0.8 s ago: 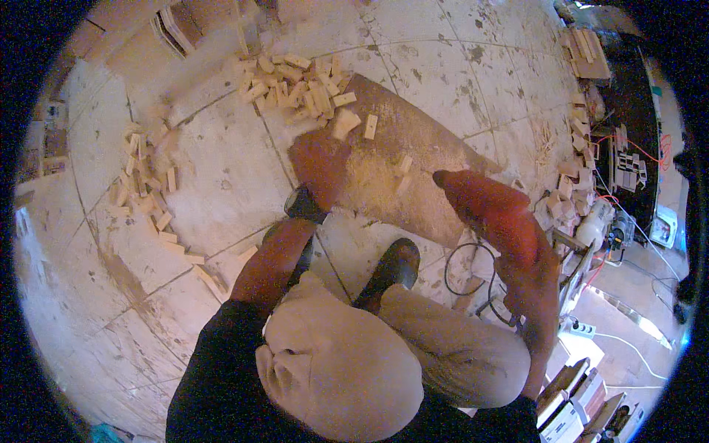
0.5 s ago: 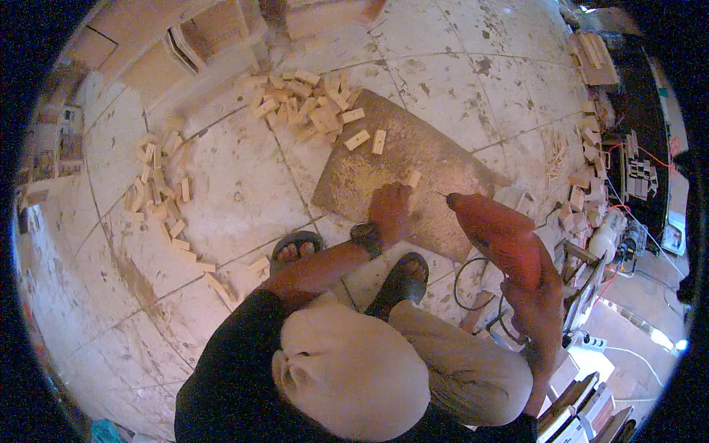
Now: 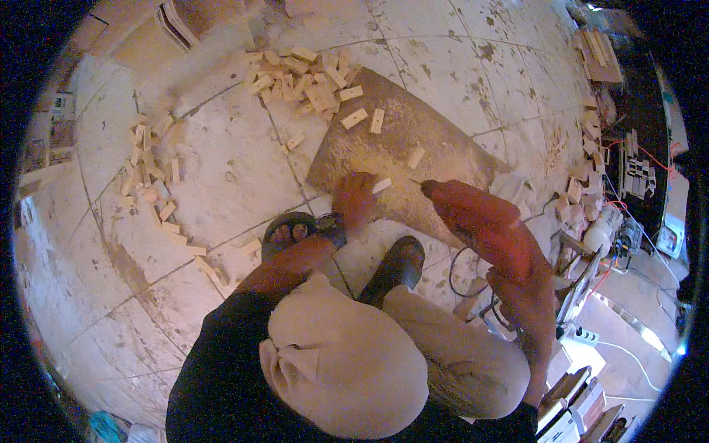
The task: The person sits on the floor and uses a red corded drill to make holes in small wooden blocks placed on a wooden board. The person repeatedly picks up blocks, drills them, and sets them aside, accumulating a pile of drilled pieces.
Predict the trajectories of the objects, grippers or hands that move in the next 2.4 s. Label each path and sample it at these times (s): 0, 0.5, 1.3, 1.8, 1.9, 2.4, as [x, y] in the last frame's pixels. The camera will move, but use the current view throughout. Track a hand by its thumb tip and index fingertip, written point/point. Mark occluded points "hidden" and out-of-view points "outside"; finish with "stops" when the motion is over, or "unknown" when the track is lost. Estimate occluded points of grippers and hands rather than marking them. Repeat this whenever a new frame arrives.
red corded drill: [483, 225] [451, 219] [441, 222] [433, 216] [431, 217] [428, 211]
right hand: [492, 275]/[510, 225] [466, 268]/[484, 205] [464, 262]/[473, 200] [460, 255]/[461, 195] [458, 255]/[459, 196] [451, 250]/[456, 187]

